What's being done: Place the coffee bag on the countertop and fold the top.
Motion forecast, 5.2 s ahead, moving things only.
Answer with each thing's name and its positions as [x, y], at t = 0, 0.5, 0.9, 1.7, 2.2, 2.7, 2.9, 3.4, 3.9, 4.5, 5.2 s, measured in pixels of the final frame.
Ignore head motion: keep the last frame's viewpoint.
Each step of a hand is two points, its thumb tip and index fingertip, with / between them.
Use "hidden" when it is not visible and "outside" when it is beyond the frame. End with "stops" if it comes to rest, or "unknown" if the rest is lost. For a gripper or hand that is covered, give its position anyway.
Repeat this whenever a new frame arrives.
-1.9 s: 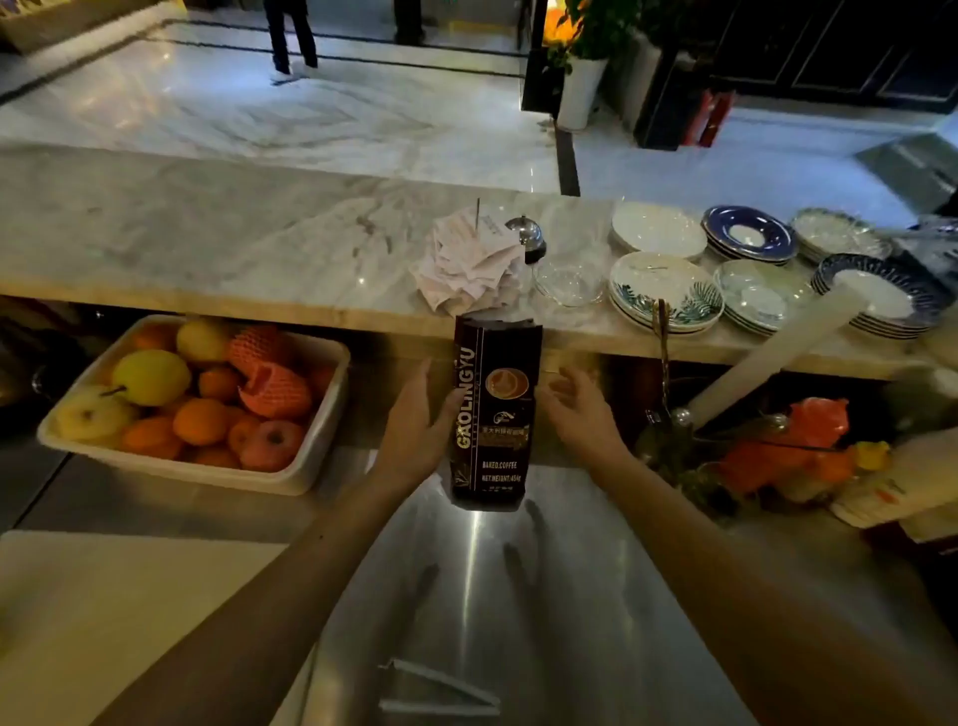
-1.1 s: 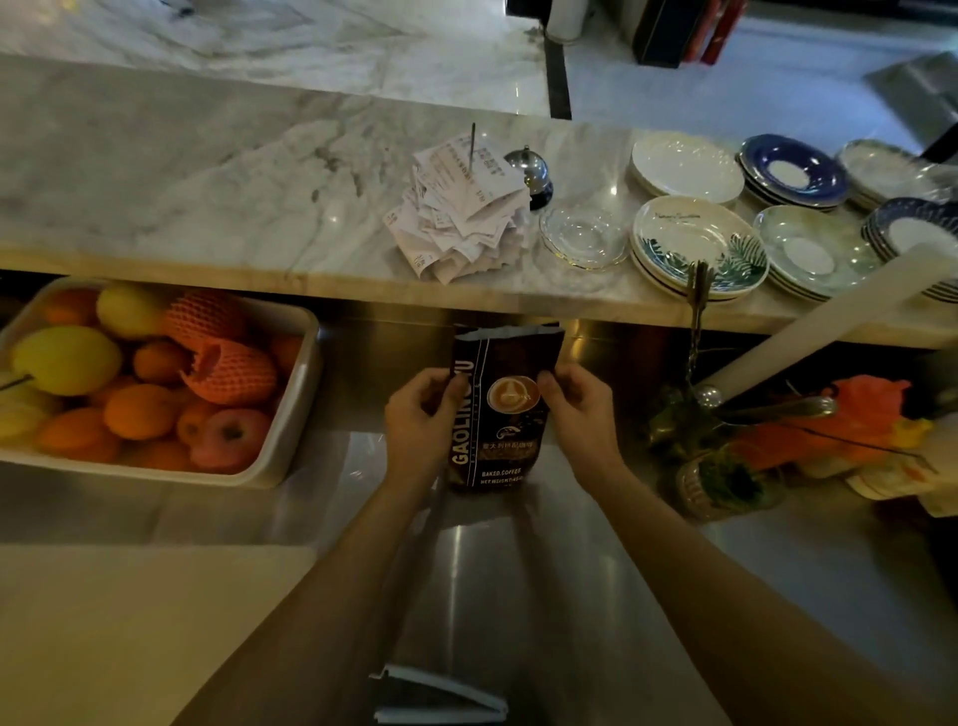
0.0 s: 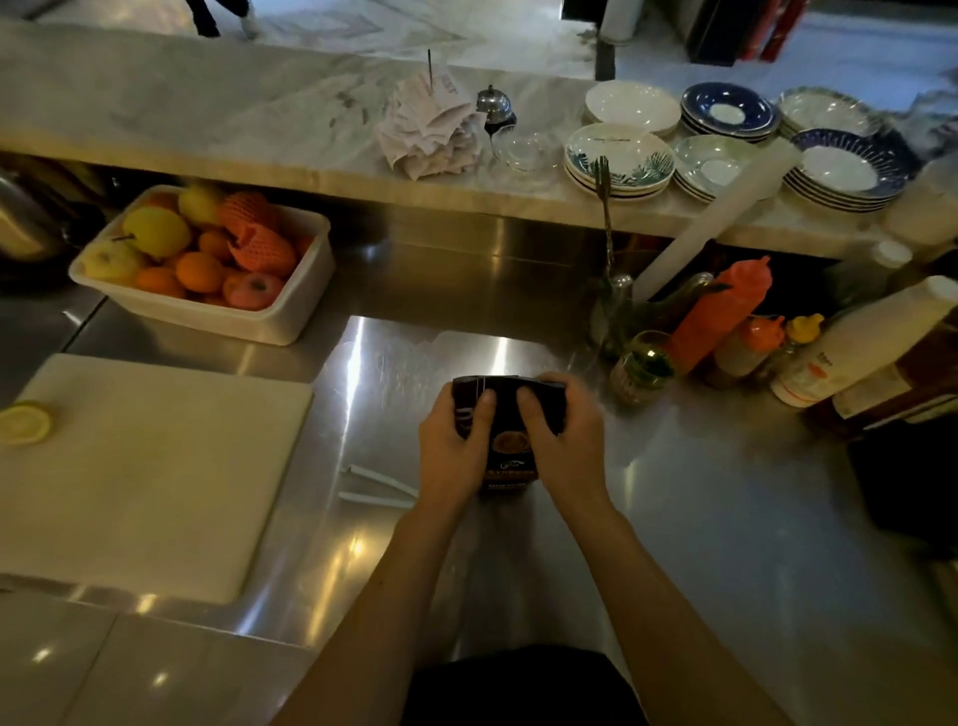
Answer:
black coffee bag: [509, 437] [503, 442] [507, 444] [500, 434] [500, 450] [502, 450] [503, 452] [499, 463] [501, 456] stops
left hand: [484, 391]/[485, 392] [486, 380]/[481, 401] [471, 382]/[481, 411] [478, 426]/[488, 411] [455, 424]/[480, 405] [485, 423]/[485, 412] [485, 418]/[486, 396] [494, 423]/[497, 414] [489, 417]/[490, 414] [477, 411]/[479, 409] [487, 429]/[485, 421]
right hand: [521, 389]/[530, 384] [523, 379]/[528, 389] [549, 387]/[539, 397] [547, 363]/[532, 386] [558, 428]/[537, 418] [555, 425]/[529, 421] [551, 406]/[522, 399] [506, 417]/[500, 418] [517, 409]/[517, 412] [535, 406]/[536, 409] [536, 413]/[540, 397]

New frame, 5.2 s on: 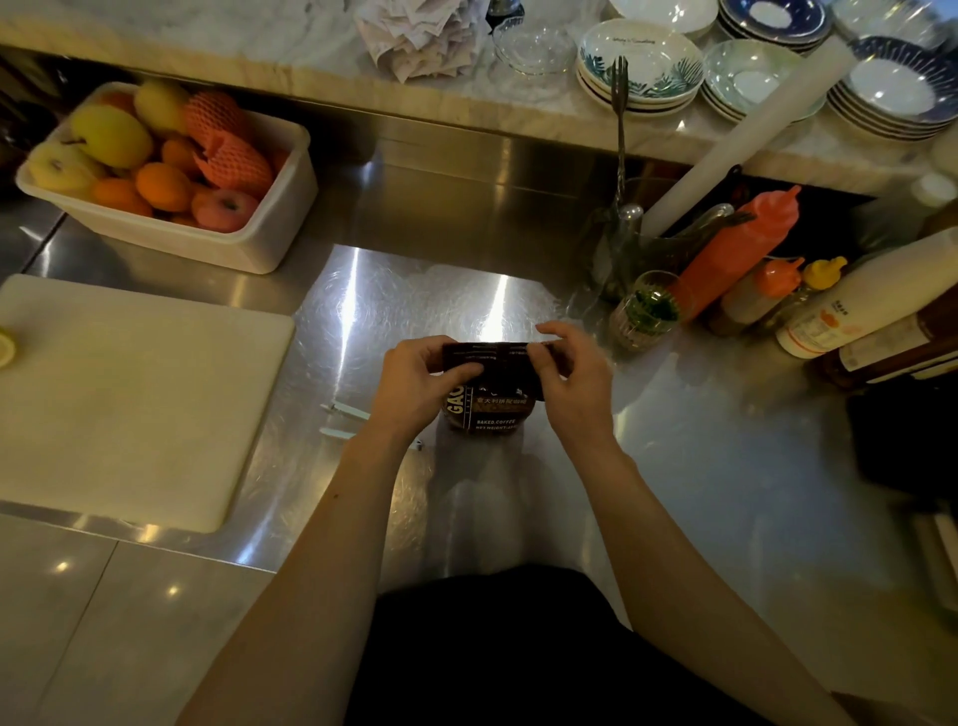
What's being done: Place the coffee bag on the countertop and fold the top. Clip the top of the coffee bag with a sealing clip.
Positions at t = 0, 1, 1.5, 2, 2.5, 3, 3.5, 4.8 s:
black coffee bag: [491, 391] [493, 408] [391, 433] [262, 487] [231, 461] [301, 415] [401, 424] [411, 424]
light blue sealing clip: [350, 422] [350, 422] [350, 422] [350, 422] [342, 435] [379, 352] [417, 385] [385, 399]
left hand: [474, 368]/[472, 359] [461, 388]/[470, 369] [355, 423]/[353, 402] [222, 484]/[206, 464] [202, 454]/[186, 435] [284, 402]/[275, 382] [378, 404]/[380, 381] [390, 407]/[375, 386]
right hand: [527, 351]/[532, 335] [532, 390]/[524, 381] [429, 407]/[414, 389] [388, 449]/[385, 425] [397, 439]/[400, 438] [449, 396]/[453, 385] [480, 402]/[477, 388] [445, 390]/[438, 367]

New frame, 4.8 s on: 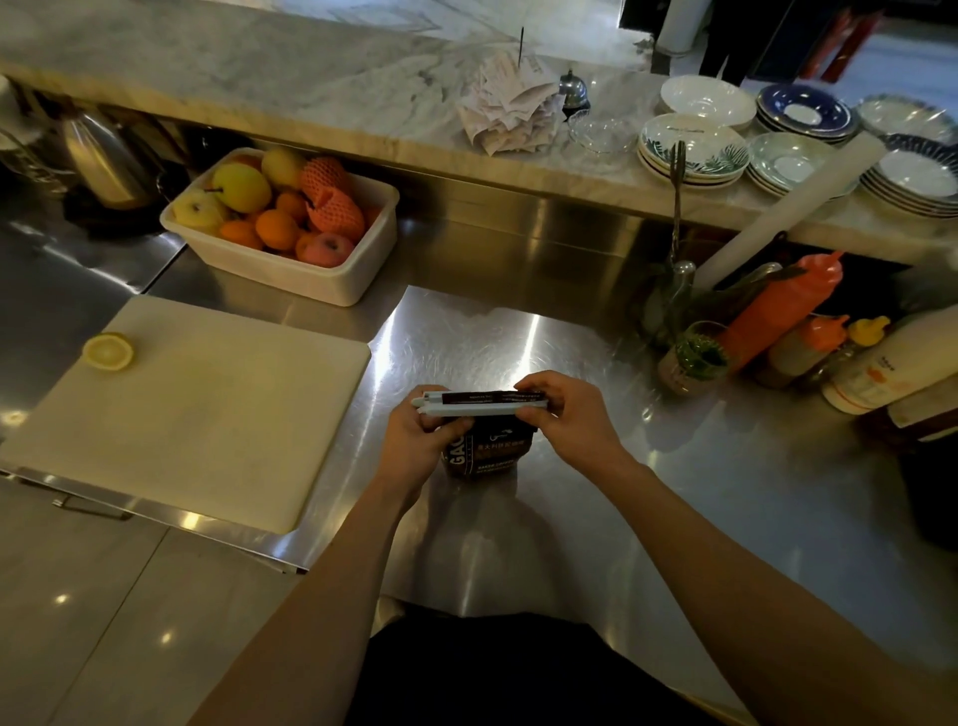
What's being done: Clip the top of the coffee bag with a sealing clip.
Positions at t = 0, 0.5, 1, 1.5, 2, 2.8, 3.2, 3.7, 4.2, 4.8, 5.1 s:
black coffee bag: [488, 439] [488, 435] [487, 440] [486, 439] [476, 443] [482, 439] [483, 434] [484, 429] [486, 420] [385, 329] [319, 311]
light blue sealing clip: [482, 404] [483, 400] [478, 408] [483, 408] [461, 404] [469, 410] [474, 404] [476, 394] [480, 378] [339, 271] [246, 244]
left hand: [469, 422]/[457, 401] [460, 412]/[449, 389] [453, 415]/[449, 402] [453, 413]/[451, 403] [466, 412]/[462, 405] [452, 414]/[449, 408] [450, 410]/[448, 402] [450, 412]/[444, 383] [449, 397]/[454, 390] [332, 298]/[343, 295] [259, 278]/[266, 269]
right hand: [520, 409]/[516, 387] [523, 407]/[520, 388] [524, 412]/[518, 394] [524, 412]/[519, 392] [480, 416]/[468, 395] [507, 414]/[499, 404] [512, 413]/[503, 399] [527, 417]/[527, 393] [527, 398]/[519, 386] [432, 292]/[425, 272] [367, 264]/[357, 244]

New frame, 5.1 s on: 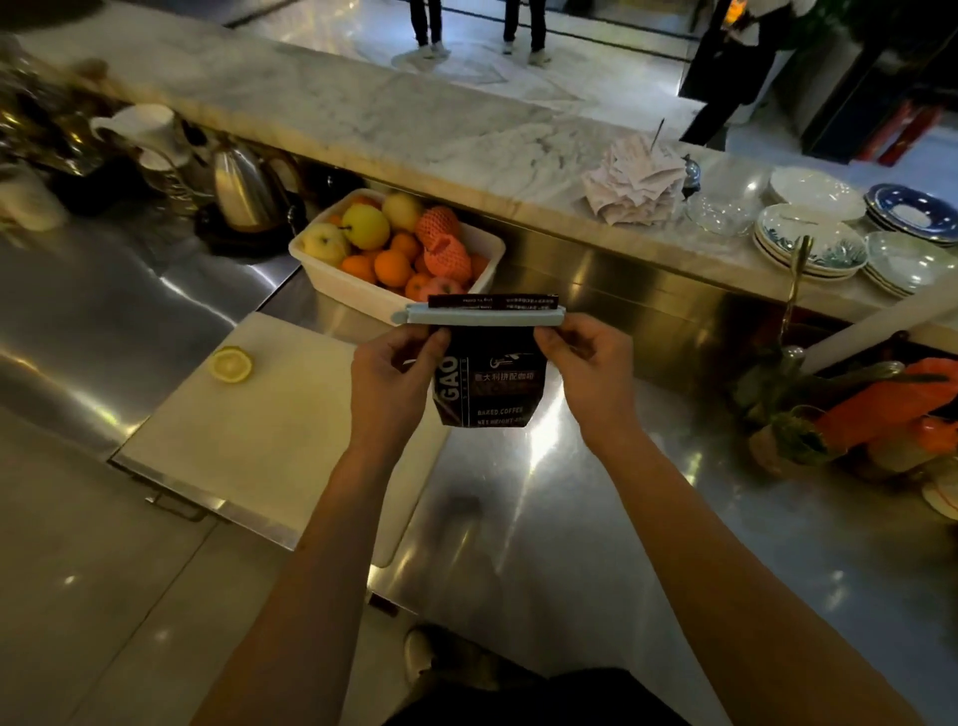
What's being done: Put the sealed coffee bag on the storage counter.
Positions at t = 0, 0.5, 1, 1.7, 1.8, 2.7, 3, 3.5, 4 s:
black coffee bag: [489, 368] [355, 449] outside hidden hidden hidden hidden hidden hidden
light blue sealing clip: [482, 316] [314, 408] outside hidden hidden hidden hidden hidden hidden
left hand: [441, 333]/[449, 326] [270, 456]/[285, 452] outside unknown
right hand: [539, 330]/[535, 312] [375, 391]/[361, 384] outside unknown

